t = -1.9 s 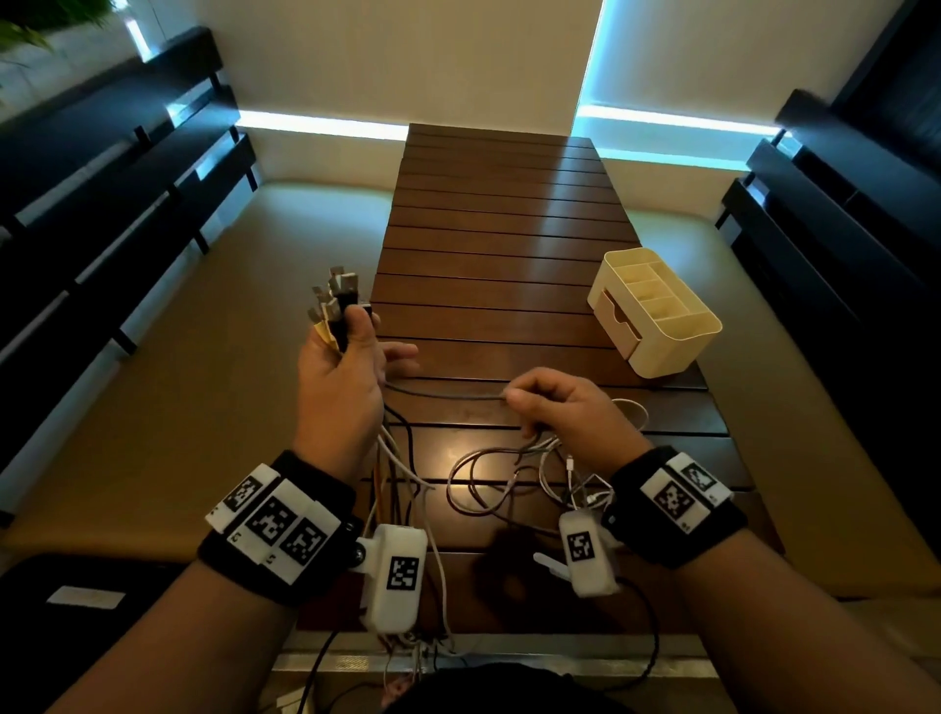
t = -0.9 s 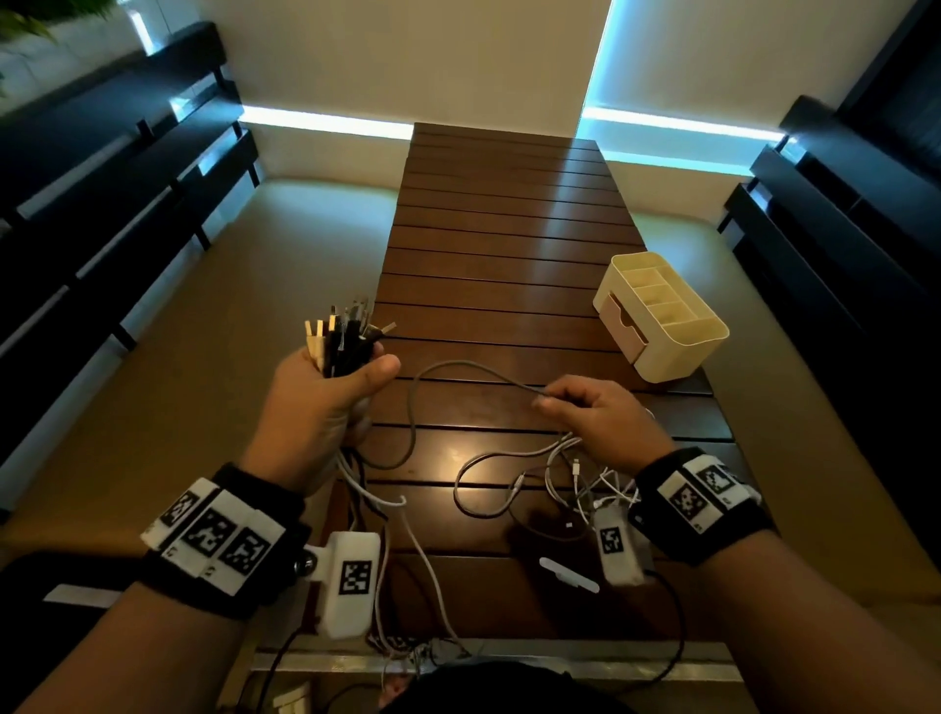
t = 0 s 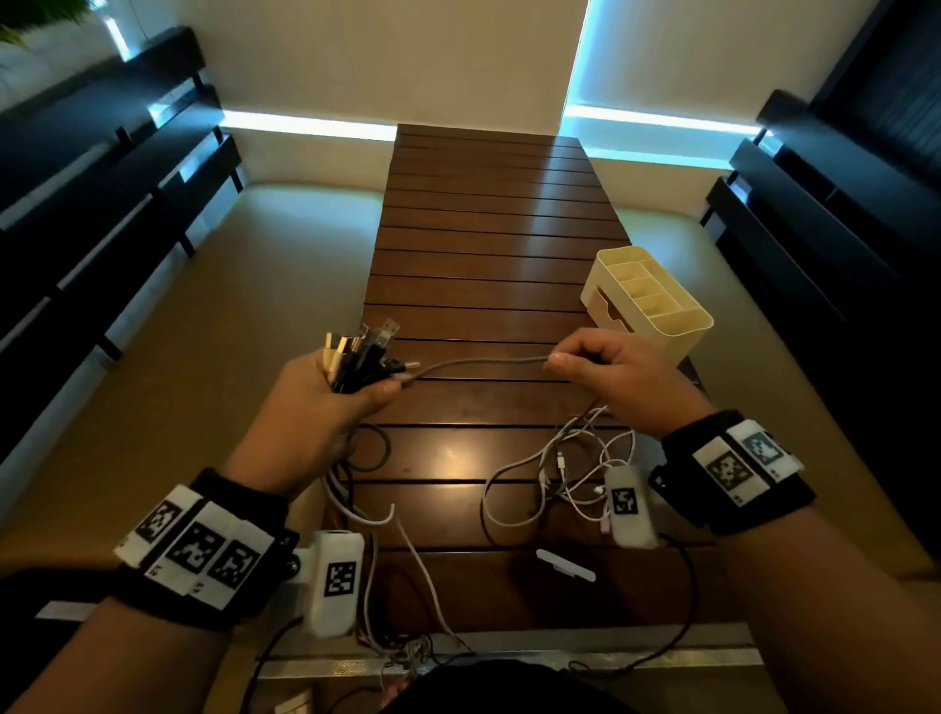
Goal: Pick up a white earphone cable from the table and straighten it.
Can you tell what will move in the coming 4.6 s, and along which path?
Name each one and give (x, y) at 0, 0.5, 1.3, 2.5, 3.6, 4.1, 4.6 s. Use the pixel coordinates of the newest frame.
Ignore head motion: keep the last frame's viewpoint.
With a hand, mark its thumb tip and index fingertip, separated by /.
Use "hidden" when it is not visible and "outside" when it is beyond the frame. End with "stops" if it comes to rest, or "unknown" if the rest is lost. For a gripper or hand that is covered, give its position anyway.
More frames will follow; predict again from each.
bundle of assorted cables: (357, 368) (424, 370) (353, 337) (357, 346) (372, 368) (367, 384) (399, 375)
gray cable: (515, 359) (505, 388) (481, 379) (468, 365) (503, 361) (480, 444) (474, 586)
left hand: (392, 378)/(397, 373) (456, 375)/(456, 386) (395, 342)/(397, 340) (391, 349)/(389, 347) (402, 381)/(412, 379) (392, 390)/(398, 394) (432, 375)/(435, 374)
right hand: (551, 357)/(546, 368) (497, 378)/(498, 387) (489, 384)/(487, 404) (510, 344)/(499, 338) (556, 347)/(555, 352) (532, 425)/(521, 426) (502, 619)/(508, 618)

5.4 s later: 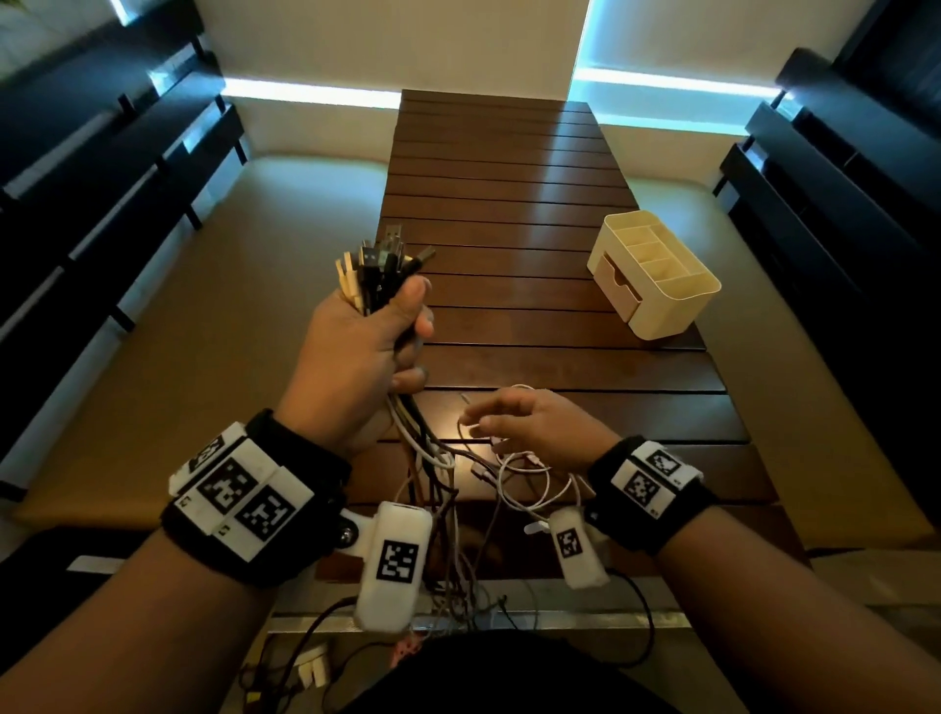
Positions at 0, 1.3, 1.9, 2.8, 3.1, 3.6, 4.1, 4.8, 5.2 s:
bundle of assorted cables: (379, 297) (393, 338) (463, 372) (434, 368) (433, 360) (419, 358) (425, 356) (432, 348) (419, 347)
off-white USB cable: (525, 478) (525, 478) (525, 478) (553, 429) (579, 422) (569, 439) (550, 424) (535, 421) (530, 429)
thin white cable: (515, 449) (515, 449) (515, 449) (535, 409) (526, 385) (552, 387) (535, 387) (523, 374) (523, 374)
left hand: (417, 278)/(424, 284) (424, 325)/(432, 343) (504, 374)/(487, 390) (466, 368)/(444, 388) (467, 360)/(440, 381) (436, 387)/(421, 383) (459, 367)/(436, 373) (466, 361)/(463, 371) (452, 358)/(434, 364)
right hand: (480, 421)/(463, 418) (492, 535)/(496, 541) (497, 356)/(464, 328) (562, 390)/(558, 393) (596, 337)/(591, 343) (602, 392)/(608, 385) (591, 376)/(577, 385) (569, 357)/(573, 340) (574, 408)/(589, 400)

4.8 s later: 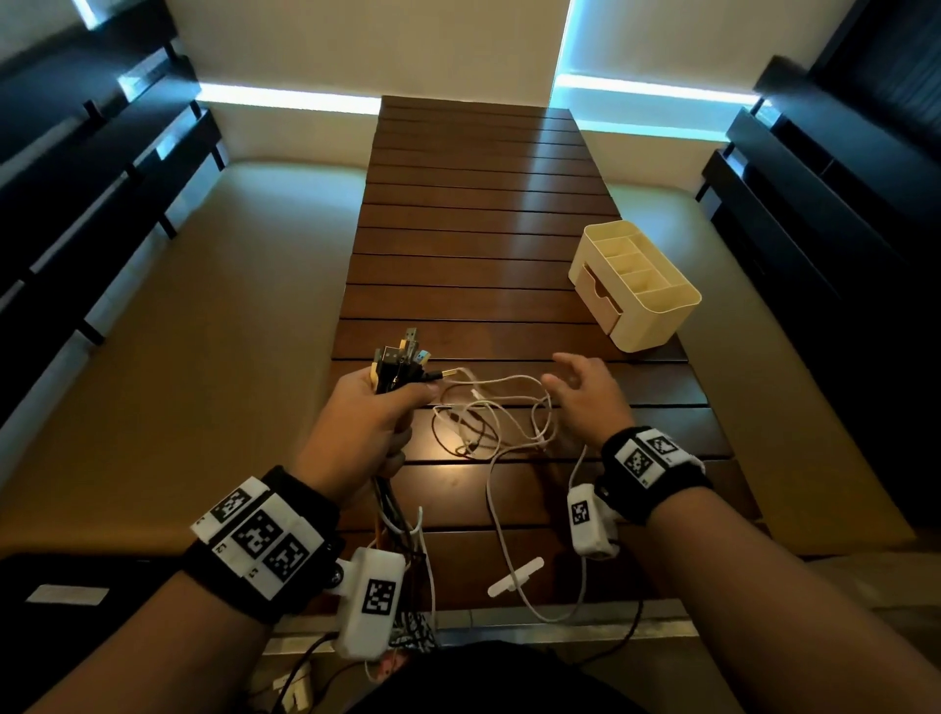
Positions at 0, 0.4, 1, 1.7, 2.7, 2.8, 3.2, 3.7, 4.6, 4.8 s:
bundle of assorted cables: (396, 377) (384, 375) (379, 370) (388, 363) (392, 360) (385, 360) (370, 359) (395, 360) (340, 364) (321, 364)
off-white USB cable: (507, 449) (506, 454) (493, 449) (501, 452) (479, 494) (437, 530) (405, 533) (413, 527) (421, 454) (408, 457)
left hand: (433, 389)/(427, 401) (419, 385)/(399, 392) (412, 380)/(390, 389) (422, 353)/(420, 376) (435, 364)/(429, 356) (427, 363)/(419, 358) (413, 360)/(404, 356) (435, 369)/(430, 362) (372, 336)/(380, 361) (344, 331)/(368, 355)
right hand: (547, 375)/(552, 356) (554, 426)/(568, 418) (548, 368)/(541, 378) (527, 360)/(513, 371) (482, 424)/(477, 437) (517, 407)/(513, 412) (539, 447)/(553, 458) (464, 413)/(480, 417) (424, 429)/(412, 467) (416, 438)/(406, 477)

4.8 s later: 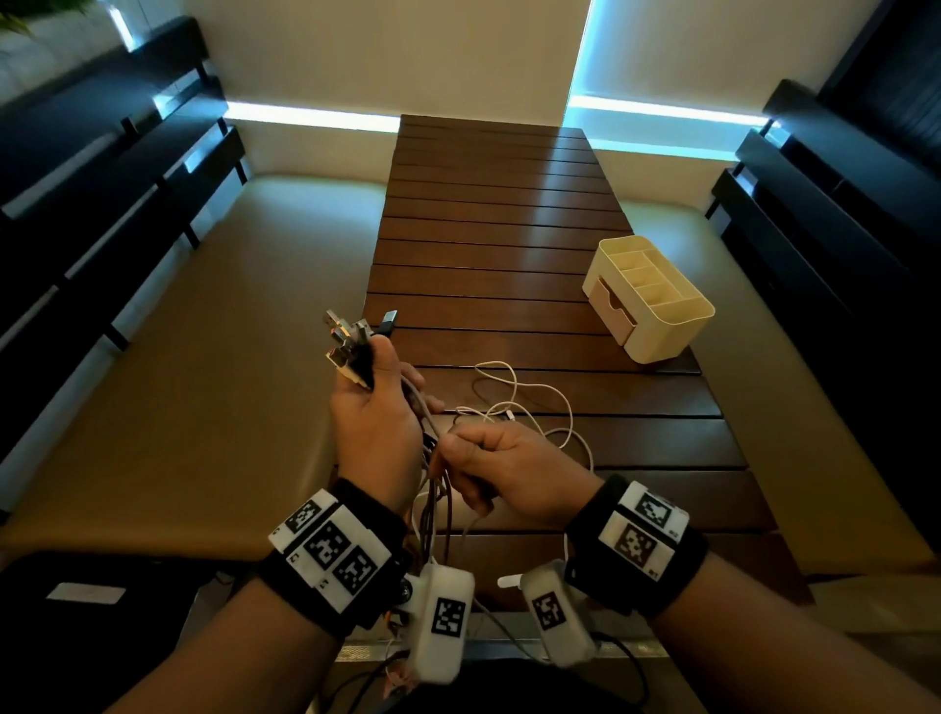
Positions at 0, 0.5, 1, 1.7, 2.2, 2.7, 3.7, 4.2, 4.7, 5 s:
bundle of assorted cables: (359, 362) (361, 334) (383, 359) (449, 389) (467, 400) (398, 366) (364, 339) (495, 405) (499, 348) (502, 367)
off-white USB cable: (444, 449) (535, 474) (529, 386) (536, 466) (506, 412) (486, 411) (488, 501) (542, 515) (546, 531) (487, 543)
left hand: (381, 332)/(402, 355) (413, 327)/(406, 321) (429, 373)/(432, 362) (483, 399)/(485, 403) (496, 412)/(488, 427) (430, 375)/(421, 393) (398, 329)/(404, 358) (527, 431)/(529, 432) (547, 374)/(536, 374) (541, 394)/(545, 398)
right hand: (445, 436)/(433, 474) (514, 451)/(517, 471) (537, 389)/(529, 404) (509, 416)/(503, 425) (498, 395)/(494, 409) (510, 415)/(503, 443) (501, 528)/(510, 545) (514, 457)/(513, 471) (525, 361)/(535, 281) (510, 367)/(500, 303)

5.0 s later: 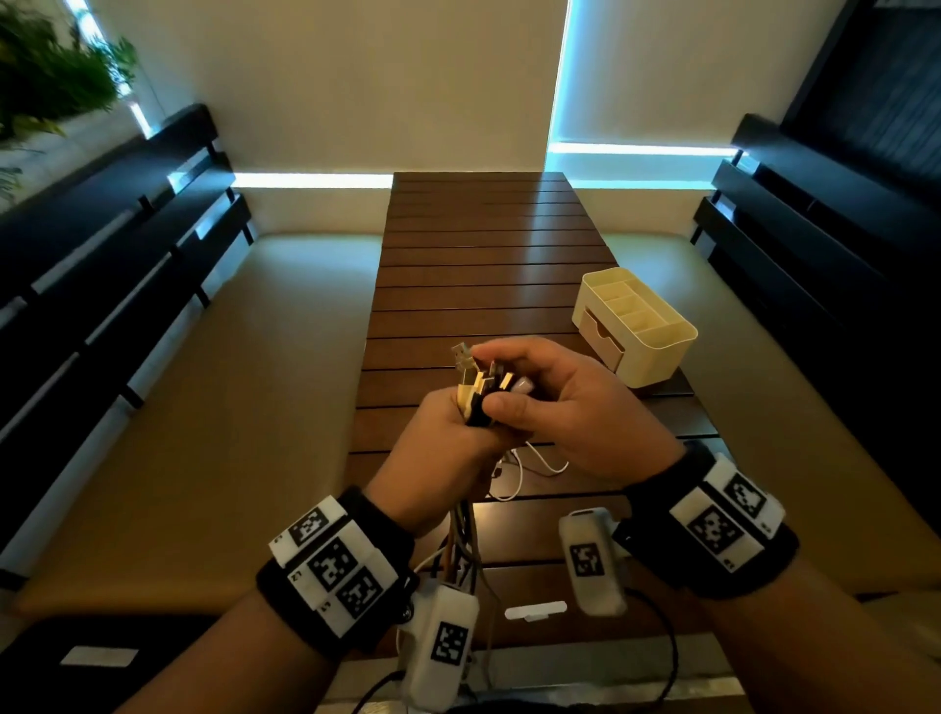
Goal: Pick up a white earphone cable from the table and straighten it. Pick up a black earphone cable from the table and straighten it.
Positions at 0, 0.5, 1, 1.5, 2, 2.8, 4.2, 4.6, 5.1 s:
bundle of assorted cables: (482, 400) (450, 356) (447, 372) (424, 370) (440, 384) (405, 392) (448, 384) (453, 390) (409, 345)
off-white USB cable: (478, 567) (495, 563) (501, 546) (482, 546) (469, 553) (463, 563) hidden hidden hidden
thin white cable: (519, 465) (519, 465) (519, 465) (519, 465) (519, 465) (519, 465) (482, 398) (509, 448) (515, 492)
left hand: (521, 423)/(523, 426) (491, 356)/(497, 353) (479, 385)/(479, 362) (451, 378)/(461, 386) (412, 346)/(477, 407) (461, 402)/(439, 417) (484, 370)/(499, 384) (481, 378)/(494, 407) (436, 313)/(442, 344)
right hand: (489, 400)/(477, 343) (459, 399)/(457, 351) (444, 449)/(442, 474) (478, 403)/(462, 379) (462, 392)/(459, 346) (526, 356)/(528, 346) (492, 403)/(496, 374) (489, 387)/(508, 355) (487, 456)/(494, 481)

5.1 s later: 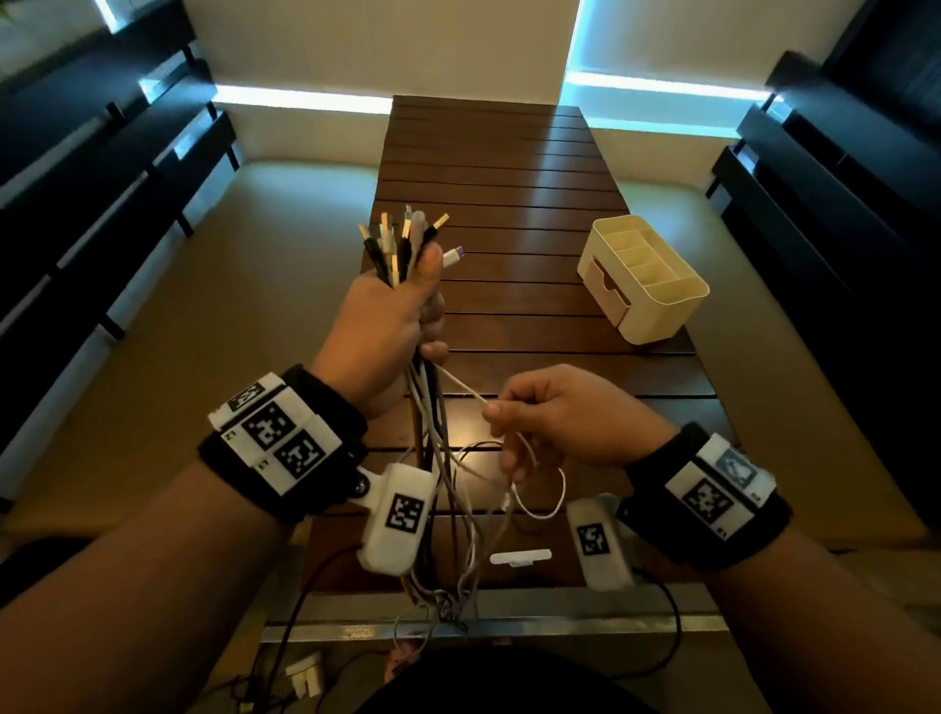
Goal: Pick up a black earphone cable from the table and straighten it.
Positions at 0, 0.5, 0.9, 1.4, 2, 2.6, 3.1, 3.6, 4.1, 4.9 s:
bundle of assorted cables: (403, 280) (391, 280) (377, 284) (347, 275) (392, 293) (539, 259) (550, 205) (507, 100) (511, 208) outside
thin white cable: (522, 449) (501, 476) (493, 503) (502, 469) (492, 469) (534, 509) (586, 459) hidden hidden (723, 361)
white cable tie: (520, 556) (520, 556) (500, 580) (549, 583) hidden hidden hidden hidden hidden hidden
left hand: (435, 244)/(440, 281) (422, 243)/(422, 287) (410, 249)/(408, 296) (376, 235)/(382, 282) (430, 265)/(422, 305) (569, 316)/(585, 308) (588, 265)/(572, 245) outside (600, 36)/(527, 112) outside
right hand: (483, 406)/(489, 432) (471, 419)/(470, 438) (464, 457)/(493, 503) (498, 543)/(501, 538) (546, 438)/(539, 398) (495, 260)/(503, 201) (534, 121)/(512, 154) (483, 237)/(468, 269) (457, 276)/(474, 281) outside

